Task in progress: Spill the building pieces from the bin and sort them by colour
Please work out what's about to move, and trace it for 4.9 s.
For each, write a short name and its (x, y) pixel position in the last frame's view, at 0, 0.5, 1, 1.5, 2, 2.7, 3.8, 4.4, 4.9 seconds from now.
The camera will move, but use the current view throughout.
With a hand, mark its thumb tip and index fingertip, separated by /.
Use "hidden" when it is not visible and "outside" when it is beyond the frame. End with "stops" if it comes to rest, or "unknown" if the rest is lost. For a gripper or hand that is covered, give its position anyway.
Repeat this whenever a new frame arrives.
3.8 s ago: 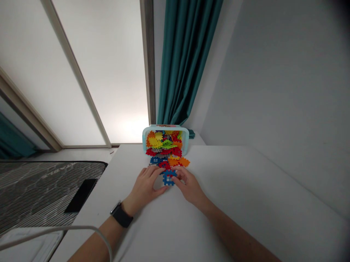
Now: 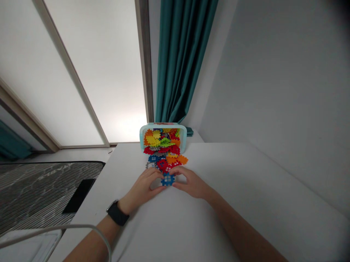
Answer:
blue square building piece: (168, 180) (169, 186) (183, 180) (197, 160) (196, 159) (196, 159) (192, 159) stops
left hand: (165, 187)/(165, 181) (165, 193)/(167, 192) (168, 192)/(171, 191) stops
right hand: (172, 185)/(169, 175) (173, 192)/(170, 189) (186, 185)/(183, 182) (199, 164)/(196, 162) (197, 163)/(194, 159) (199, 167)/(194, 160) (196, 170)/(191, 162) (197, 169)/(192, 162) (180, 173)/(175, 169)

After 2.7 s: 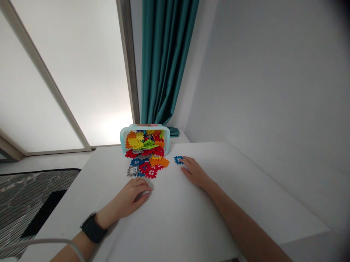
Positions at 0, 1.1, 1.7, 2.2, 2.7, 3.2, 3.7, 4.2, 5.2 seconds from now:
red square building piece: (151, 173) (151, 173) (151, 173) (151, 173) (152, 175) (151, 184) (146, 189) (149, 180) (148, 179)
left hand: (149, 195)/(153, 194) (150, 195)/(153, 195) (149, 195)/(153, 195) (147, 194)/(151, 194) (143, 190)/(148, 191) (148, 194)/(149, 186) (147, 195)/(146, 187) (146, 188)/(146, 181) (139, 183)/(144, 177)
right hand: (182, 168)/(178, 161) (180, 170)/(175, 163) (181, 170)/(176, 163) (164, 175)/(159, 171) (157, 181)/(154, 180) (156, 189)/(153, 189) (154, 189)/(147, 184) (148, 180)/(150, 175) (150, 177)/(154, 174)

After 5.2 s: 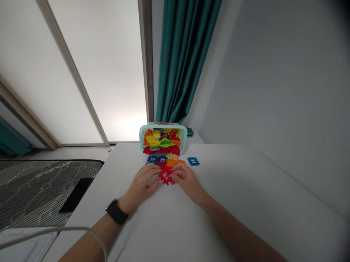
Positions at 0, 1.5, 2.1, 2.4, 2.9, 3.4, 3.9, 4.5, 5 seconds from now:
blue square building piece: (193, 161) (193, 161) (193, 161) (193, 161) (193, 161) (193, 161) (192, 153) stops
red square building piece: (167, 176) (166, 174) (172, 172) (189, 170) (207, 165) (207, 163) hidden hidden (205, 162)
left hand: (158, 178)/(163, 173) (161, 181)/(162, 169) (160, 182)/(164, 173) (170, 190)/(175, 186) (194, 181)/(194, 170) (196, 175)/(194, 165) (192, 173)/(191, 168) stops
right hand: (169, 175)/(172, 172) (169, 182)/(165, 170) (174, 179)/(171, 174) (190, 175)/(187, 170) (210, 170)/(205, 165) (209, 168)/(204, 163) (195, 161)/(190, 154) (194, 160)/(190, 153) (210, 163)/(203, 158)

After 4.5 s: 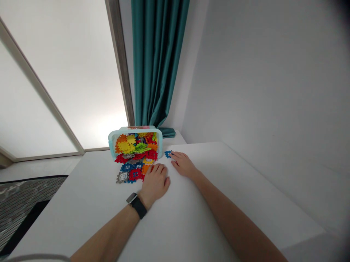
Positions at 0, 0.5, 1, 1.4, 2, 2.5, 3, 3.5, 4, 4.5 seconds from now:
blue square building piece: (169, 154) (170, 154) (170, 154) (170, 154) (170, 154) (170, 154) (170, 154) (169, 154) (194, 164) (193, 158)
red square building piece: hidden (182, 163) (184, 156) (182, 153) (180, 153) (180, 153) (180, 153) (181, 153) (181, 153) (174, 154)
left hand: (168, 178)/(168, 172) (168, 178)/(168, 173) (168, 178)/(168, 173) (168, 178)/(168, 172) (168, 178)/(168, 172) (168, 178)/(168, 172) (168, 178)/(168, 172) (168, 178)/(168, 172) (176, 175)/(178, 166) (183, 169)/(180, 159)
right hand: (172, 162)/(168, 156) (187, 164)/(180, 160) (186, 167)/(180, 159) (184, 164)/(180, 155) (184, 164)/(180, 156) (184, 164)/(179, 156) (183, 164)/(179, 155) (173, 166)/(167, 157) (197, 176)/(189, 167) (196, 170)/(190, 161)

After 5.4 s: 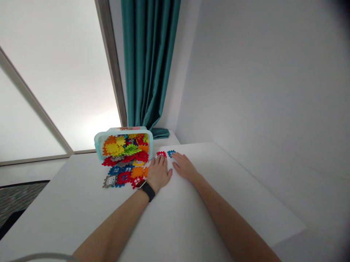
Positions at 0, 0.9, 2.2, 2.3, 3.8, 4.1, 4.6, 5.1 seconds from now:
blue square building piece: (172, 154) (171, 154) (164, 156) stops
solid orange building piece: (137, 172) (137, 172) (138, 175) (137, 177) (129, 183) (130, 182) (135, 182) (134, 190)
left hand: (171, 170)/(167, 159) (167, 175)/(165, 166) (120, 189)/(123, 184) (121, 189)/(124, 183) (125, 193)/(120, 181) (124, 192)/(120, 180) (127, 196)/(123, 186) (128, 201)/(128, 185)
right hand: (174, 163)/(170, 156) (174, 165)/(169, 158) (140, 181)/(137, 183) (139, 182)/(136, 185) (132, 187)/(130, 177) (132, 186)/(131, 176) (137, 182)/(132, 176) (136, 185)/(133, 184)

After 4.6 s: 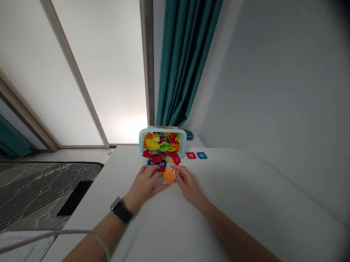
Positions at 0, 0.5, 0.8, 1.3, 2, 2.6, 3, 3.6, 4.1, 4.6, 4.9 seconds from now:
solid orange building piece: (170, 175) (169, 182) (165, 175) (165, 175) (168, 179) (169, 178) (165, 176) (162, 182) (168, 181) (190, 176) (198, 173)
left hand: (166, 185)/(163, 176) (167, 190)/(167, 175) (164, 183)/(161, 170) (163, 183)/(162, 170) (165, 182)/(168, 179) (163, 174)/(164, 175) (163, 177)/(163, 170) (163, 179)/(159, 175) (162, 184)/(165, 176) (164, 190)/(170, 180) (164, 190)/(170, 180)
right hand: (175, 175)/(169, 169) (174, 177)/(172, 176) (173, 182)/(169, 174) (172, 182)/(168, 177) (173, 180)/(169, 180) (172, 179)/(173, 183) (168, 186)/(164, 186) (168, 188)/(163, 183) (170, 187)/(165, 180) (192, 180)/(187, 174) (201, 177)/(195, 174)

